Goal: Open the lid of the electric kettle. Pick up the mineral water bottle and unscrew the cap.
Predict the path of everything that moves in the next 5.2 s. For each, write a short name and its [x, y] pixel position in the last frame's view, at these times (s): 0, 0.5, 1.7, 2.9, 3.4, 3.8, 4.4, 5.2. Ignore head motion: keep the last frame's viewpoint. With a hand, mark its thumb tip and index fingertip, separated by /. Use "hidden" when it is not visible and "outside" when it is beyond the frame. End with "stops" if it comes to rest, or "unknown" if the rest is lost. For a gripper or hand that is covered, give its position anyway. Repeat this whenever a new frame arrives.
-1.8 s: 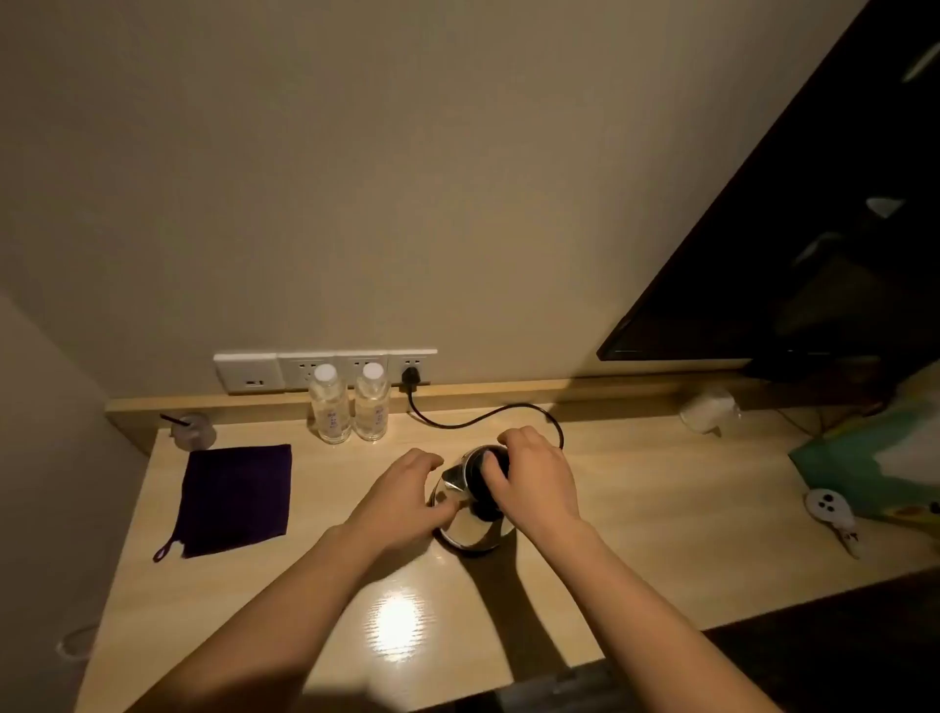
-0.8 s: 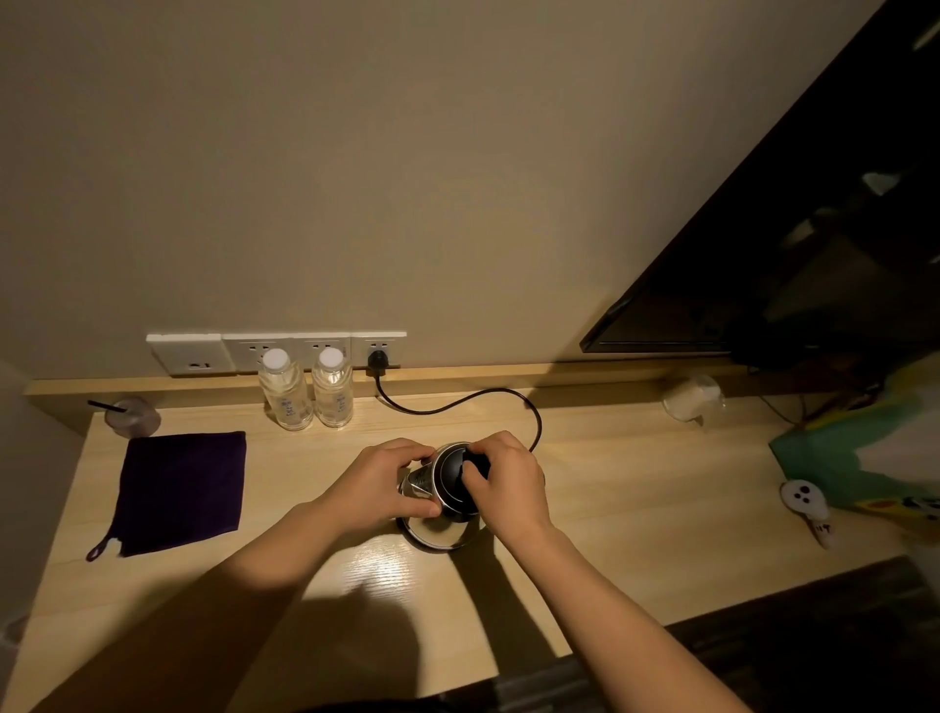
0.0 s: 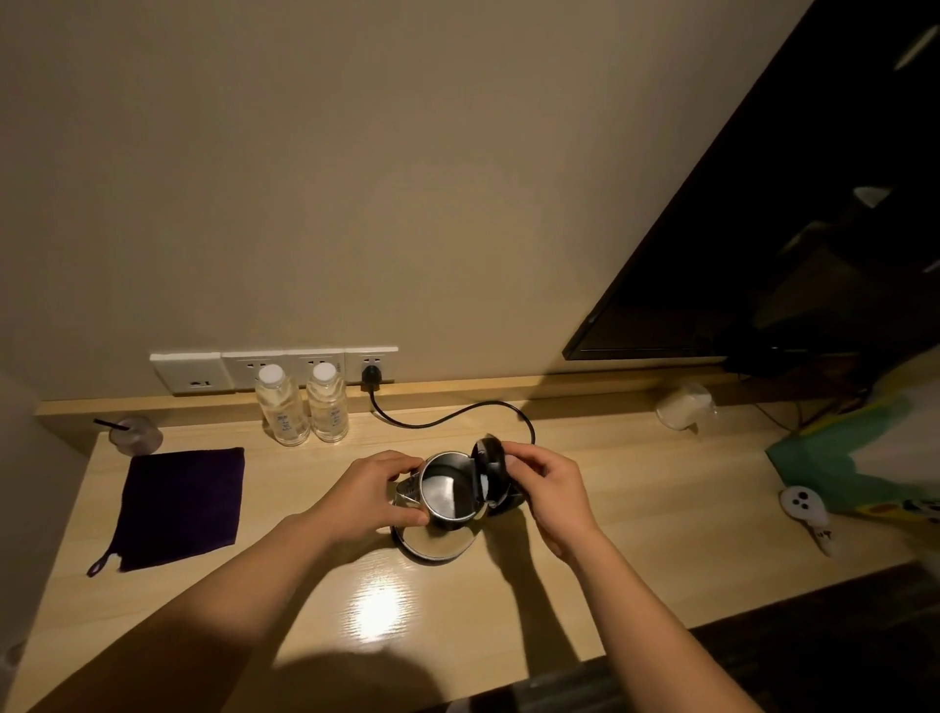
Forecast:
black kettle lid: [491, 468] [512, 469] stops
clear plastic water bottle: [282, 409] [282, 409] [254, 444] [281, 471] [289, 474] [294, 473] [302, 467] [301, 469]
white bottle cap: [270, 375] [270, 375] [231, 404] [258, 443] [261, 444] [266, 441] [207, 426] [218, 488]
left hand: [427, 519]/[427, 462] [423, 514]/[415, 451] [242, 413]/[233, 401] [251, 452]/[277, 426] [260, 458]/[294, 430] [279, 460]/[274, 429] [211, 440]/[207, 418] [225, 501]/[215, 482]
right hand: [507, 462]/[499, 444] [545, 436]/[538, 420] [227, 476]/[249, 403] [240, 491]/[260, 446] [252, 499]/[266, 450] [254, 497]/[274, 445] [254, 493]/[278, 451] [251, 500]/[270, 455]

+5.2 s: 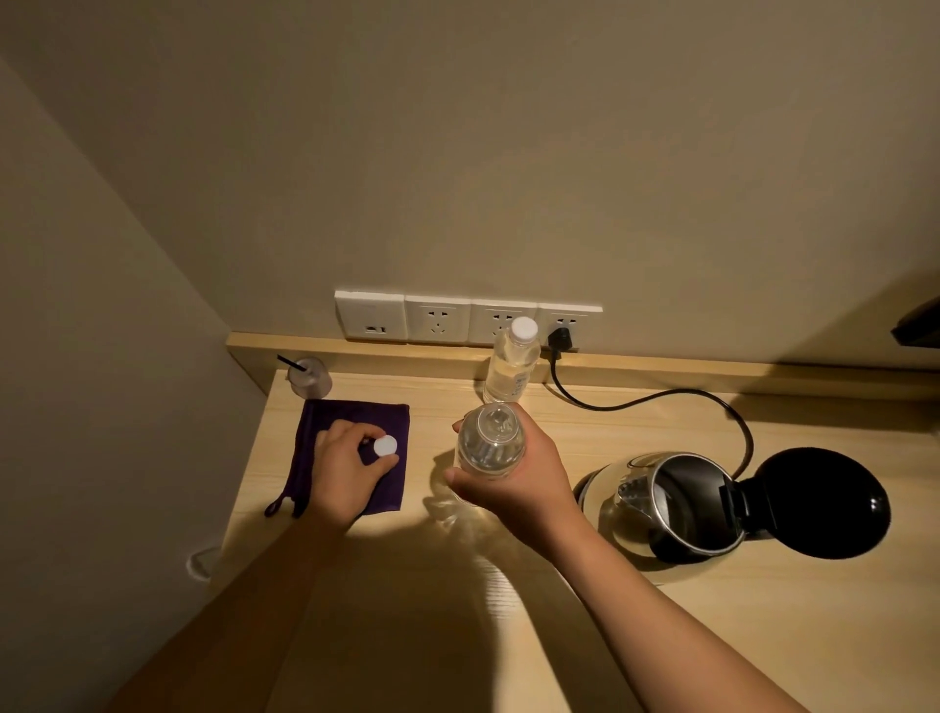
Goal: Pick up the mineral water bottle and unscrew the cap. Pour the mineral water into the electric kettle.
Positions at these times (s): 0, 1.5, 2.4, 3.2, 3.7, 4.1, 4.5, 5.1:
clear plastic water bottle: [491, 444] [552, 474] [586, 530] [595, 561] [578, 562] [578, 564] [569, 563] [568, 562]
left hand: [390, 461]/[381, 438] [594, 535]/[570, 464] [602, 590]/[602, 527] [605, 620]/[604, 571] [600, 621]/[583, 577] [603, 622]/[585, 588] [595, 621]/[570, 586] [593, 620]/[561, 589]
right hand: [444, 475]/[468, 424] [644, 683]/[687, 559] [641, 604]/[714, 577] [637, 603]/[706, 568] [637, 605]/[706, 573] [641, 608]/[709, 574] stops

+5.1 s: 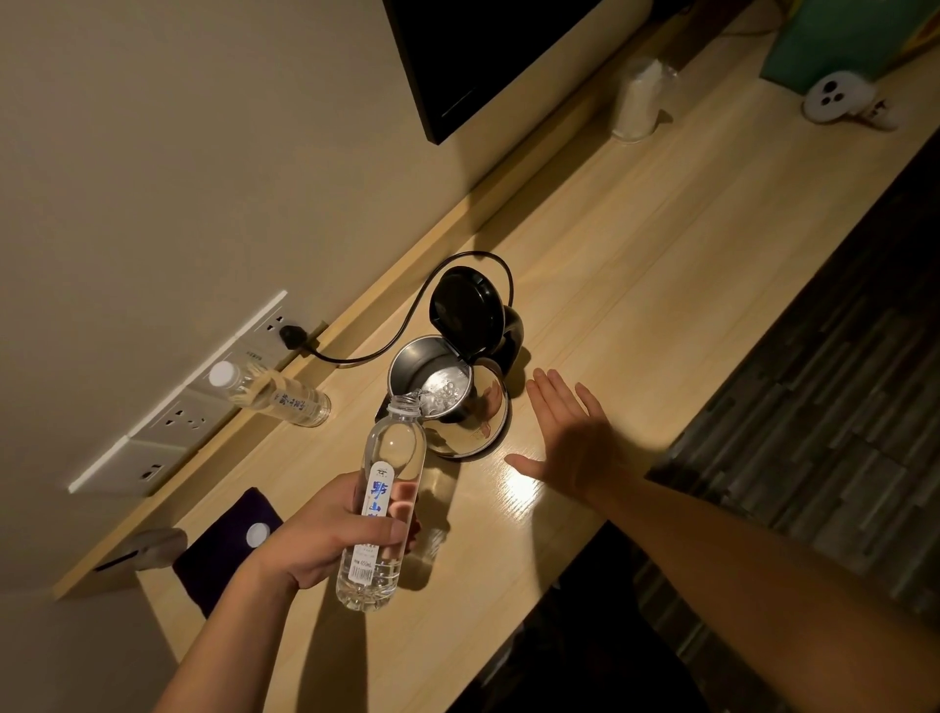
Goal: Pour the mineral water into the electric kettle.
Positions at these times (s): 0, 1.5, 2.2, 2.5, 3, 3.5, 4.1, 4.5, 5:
clear plastic water bottle: [382, 504] [379, 510] [375, 508] [376, 509] [370, 512] [366, 511] [360, 508] stops
left hand: [411, 529]/[408, 518] [407, 524]/[419, 517] [403, 522]/[419, 510] [400, 521]/[416, 512] [398, 523]/[408, 512] [399, 519]/[404, 510] [395, 514]/[401, 508] [388, 515]/[397, 509] [387, 512]/[394, 507]

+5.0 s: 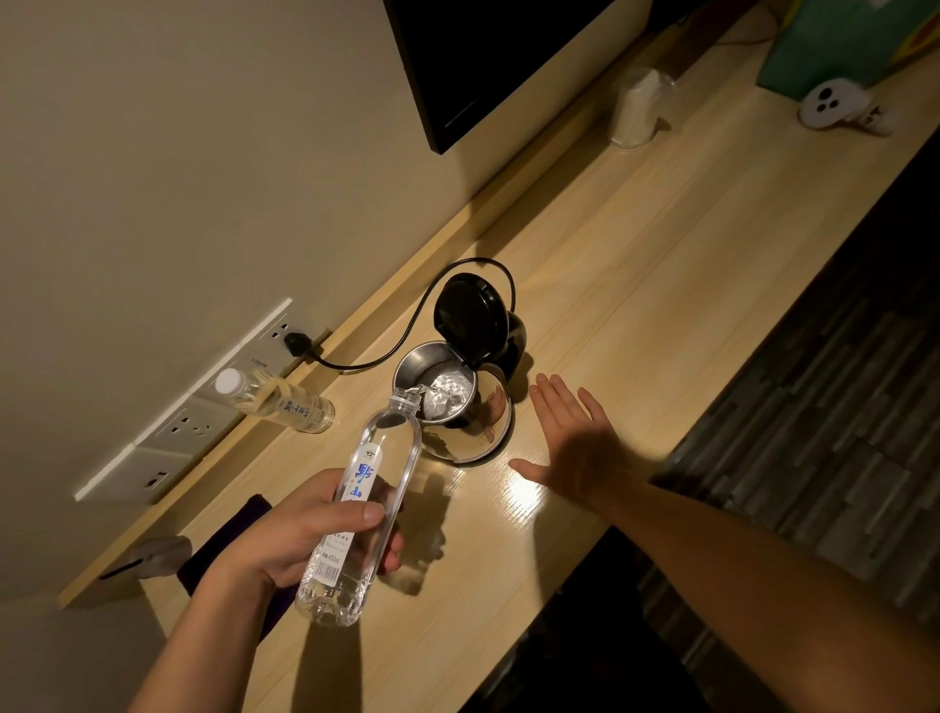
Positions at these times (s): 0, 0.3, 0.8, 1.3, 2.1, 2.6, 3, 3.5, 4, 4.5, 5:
clear plastic water bottle: [361, 512] [358, 511] [354, 508] [346, 510] [340, 505] [340, 502] [336, 501] [328, 495] [325, 493] [318, 484] [315, 473]
left hand: [393, 517]/[400, 512] [385, 516]/[397, 517] [386, 515]/[394, 511] [371, 515]/[385, 513] [366, 511]/[376, 516] [374, 508]/[375, 511] [373, 506]/[375, 506] [365, 505]/[368, 499] [365, 495]/[368, 496] [361, 478]/[354, 479] [360, 456]/[356, 474]

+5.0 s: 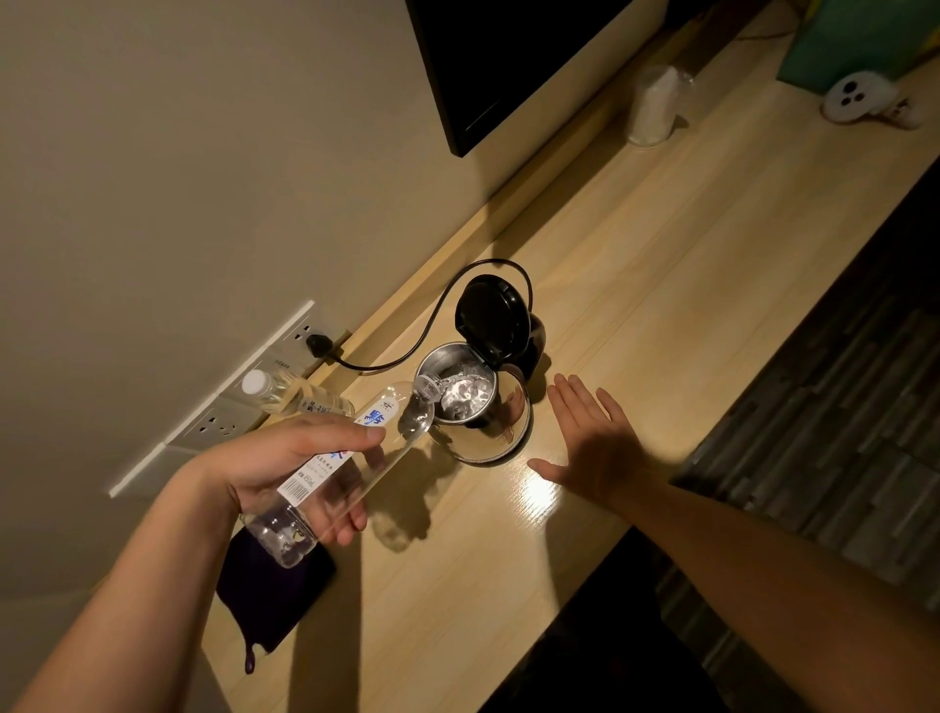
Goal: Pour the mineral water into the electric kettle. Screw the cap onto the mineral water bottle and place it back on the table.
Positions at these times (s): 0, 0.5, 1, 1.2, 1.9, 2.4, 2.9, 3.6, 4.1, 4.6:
clear plastic water bottle: [342, 472] [340, 448] [341, 412] [340, 411] [376, 506] [335, 542] [296, 537] [298, 527] hidden hidden
white bottle cap: hidden [284, 540] [284, 540] [284, 540] [284, 540] [284, 540] [281, 541] [256, 509] hidden hidden
left hand: [386, 455]/[381, 473] [395, 419]/[368, 477] [400, 400]/[363, 435] [401, 399]/[364, 431] [400, 502]/[404, 480] [360, 547]/[346, 496] [269, 550]/[236, 536] [254, 518]/[225, 518] unknown
right hand: [533, 458]/[559, 391] [534, 458]/[561, 389] [534, 458]/[560, 390] [534, 457]/[560, 391] [531, 445]/[543, 412] [316, 543]/[309, 465] [286, 542]/[264, 490] [294, 556]/[267, 498] unknown

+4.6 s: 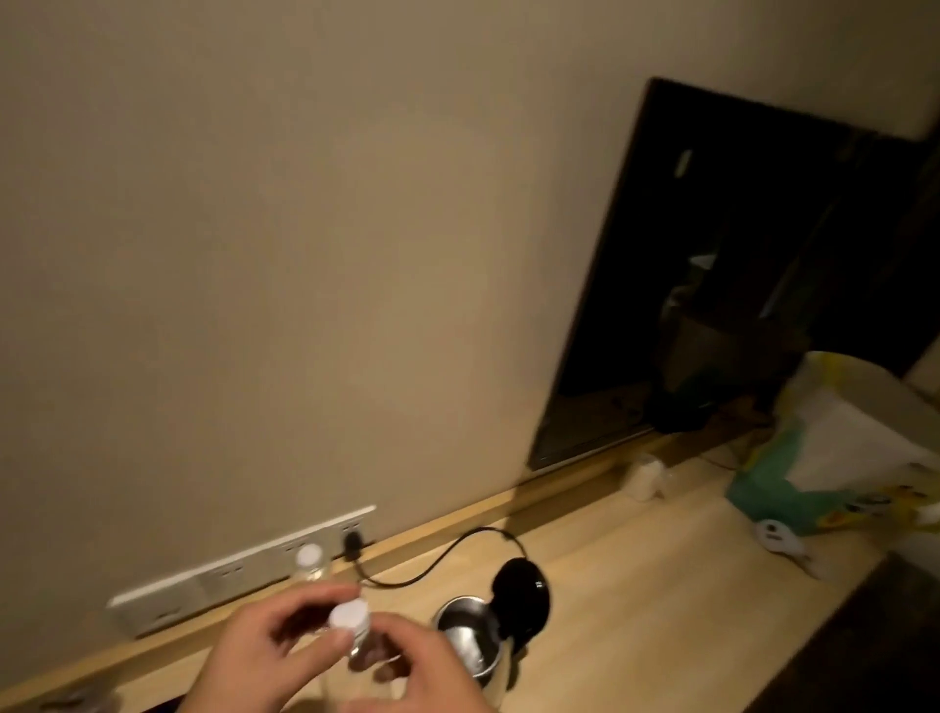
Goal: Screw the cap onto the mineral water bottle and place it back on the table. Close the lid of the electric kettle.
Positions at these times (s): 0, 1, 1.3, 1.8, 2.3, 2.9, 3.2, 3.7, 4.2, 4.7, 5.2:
clear plastic water bottle: hidden [361, 641] [369, 660] [366, 641] [305, 654] [229, 601] [244, 604] [261, 609] [253, 612] [266, 612] [266, 612]
white bottle cap: hidden [344, 528] [353, 535] [350, 508] [301, 526] [238, 539] [258, 557] [276, 576] [258, 577] stops

